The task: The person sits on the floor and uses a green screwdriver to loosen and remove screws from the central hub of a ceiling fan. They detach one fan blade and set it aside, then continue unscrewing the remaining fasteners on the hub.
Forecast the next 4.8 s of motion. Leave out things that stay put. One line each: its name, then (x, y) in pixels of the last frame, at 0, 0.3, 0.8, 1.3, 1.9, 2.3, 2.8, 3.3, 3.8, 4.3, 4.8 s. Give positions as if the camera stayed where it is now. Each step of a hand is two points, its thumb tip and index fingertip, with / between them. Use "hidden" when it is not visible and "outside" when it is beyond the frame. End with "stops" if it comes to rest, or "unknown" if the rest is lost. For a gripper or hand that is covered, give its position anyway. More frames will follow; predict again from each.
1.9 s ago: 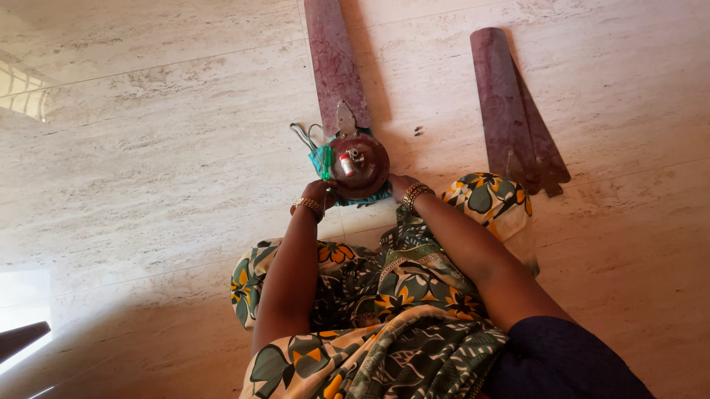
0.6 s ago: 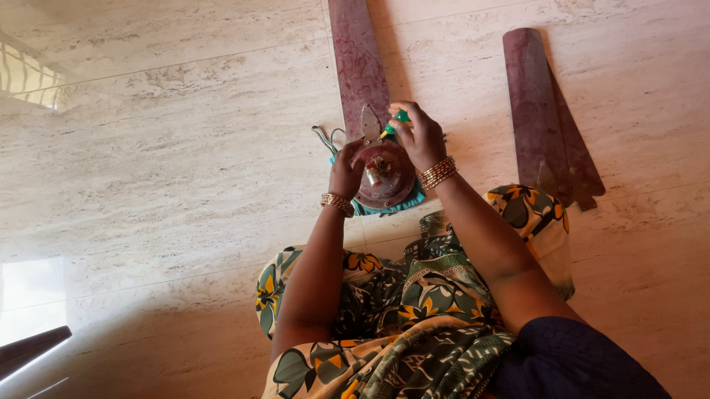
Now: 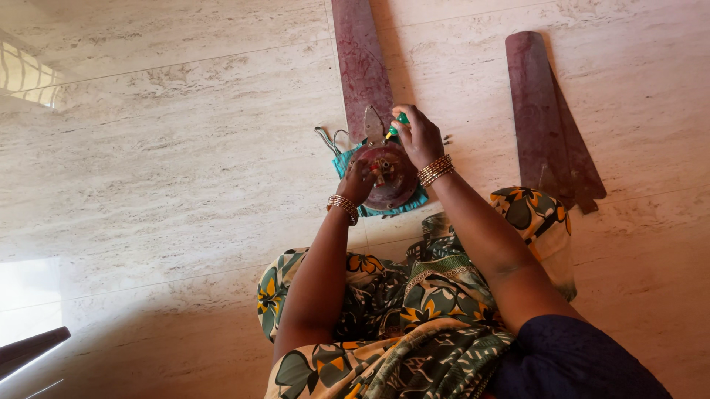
green screwdriver: (396, 126) (394, 128) (393, 127) (389, 127) (385, 131) (380, 122) stops
left hand: (376, 174)/(365, 163) (377, 172)/(366, 160) (377, 174)/(367, 163) (375, 160)/(366, 147) (359, 138)/(361, 128) (356, 130)/(360, 118) stops
right hand: (394, 121)/(398, 108) (392, 125)/(394, 113) (392, 121)/(393, 109) (386, 124)/(386, 106) (385, 126)/(390, 108) (381, 118)/(382, 97) stops

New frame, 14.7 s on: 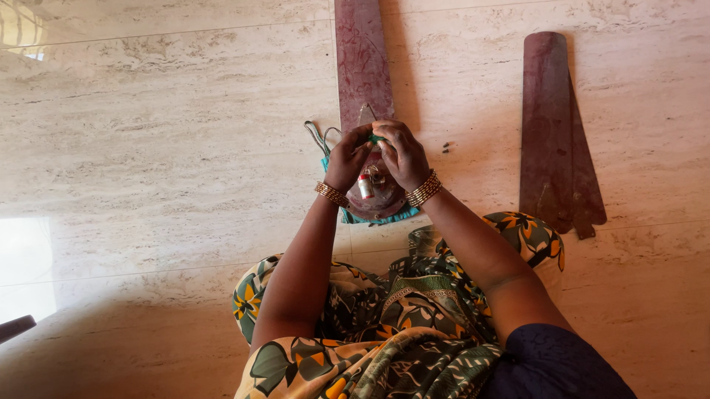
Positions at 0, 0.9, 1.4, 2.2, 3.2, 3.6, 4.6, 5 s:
green screwdriver: (374, 139) (377, 137) (382, 136) (377, 132) (379, 135) (384, 131) (393, 128) (392, 131)
right hand: (382, 142)/(378, 128) (377, 135)/(376, 122) (379, 136)/(382, 124) (379, 134)/(375, 118) (380, 140)/(384, 124) (390, 130)/(391, 118) (390, 130)/(395, 116) (390, 132)/(396, 121)

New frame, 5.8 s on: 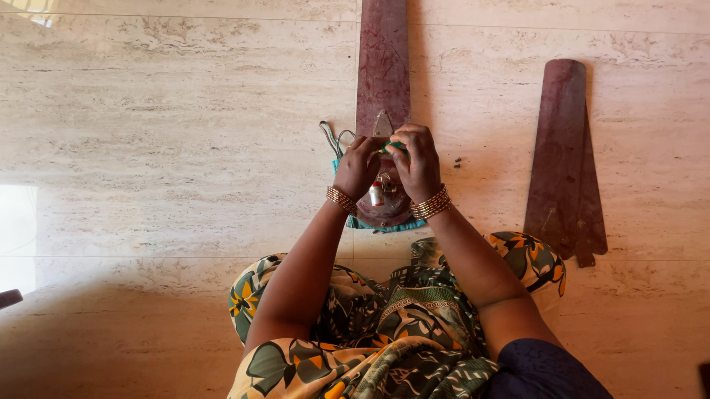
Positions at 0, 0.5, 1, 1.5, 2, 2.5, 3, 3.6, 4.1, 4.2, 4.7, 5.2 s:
left hand: (376, 156)/(384, 142) (376, 153)/(380, 138) (375, 154)/(379, 139) (372, 149)/(375, 123) (370, 152)/(382, 142) (375, 156)/(381, 138) (382, 153)/(378, 131) (379, 157)/(379, 140) (377, 157)/(376, 140) (380, 158)/(376, 142) stops
right hand: (388, 144)/(395, 134) (394, 141)/(393, 128) (393, 141)/(394, 131) (390, 141)/(394, 130) (403, 141)/(401, 131) (390, 149)/(385, 139) (386, 146)/(385, 128) (387, 152)/(381, 130) (381, 155)/(381, 124) (379, 154)/(380, 127) (389, 150)/(377, 130) (383, 155)/(376, 134)

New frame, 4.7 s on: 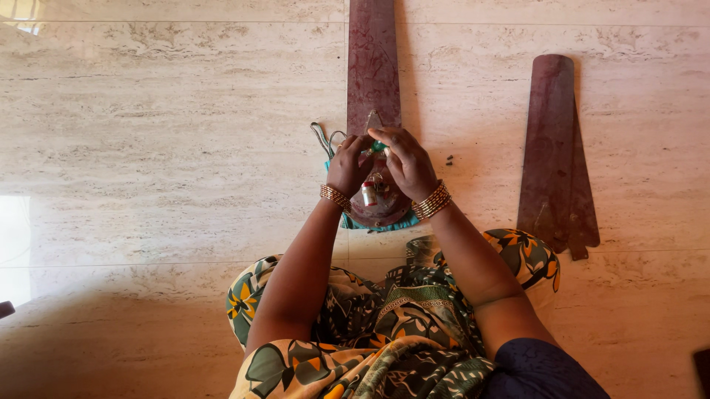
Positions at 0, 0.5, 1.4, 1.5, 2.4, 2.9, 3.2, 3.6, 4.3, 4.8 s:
green screwdriver: (377, 146) (374, 148) (378, 147) (378, 147) (359, 137) (361, 137) (363, 136) stops
left hand: (374, 158)/(371, 141) (370, 154)/(366, 142) (374, 157)/(378, 141) (373, 156)/(377, 140) (352, 161)/(353, 150) stops
right hand: (384, 148)/(372, 128) (379, 153)/(370, 131) (378, 155)/(376, 132) (379, 156)/(375, 132) (380, 155)/(384, 147) (380, 153)/(385, 144) (383, 153)/(382, 144) (383, 152)/(380, 143) (380, 150)/(383, 140) (374, 148)/(372, 142)

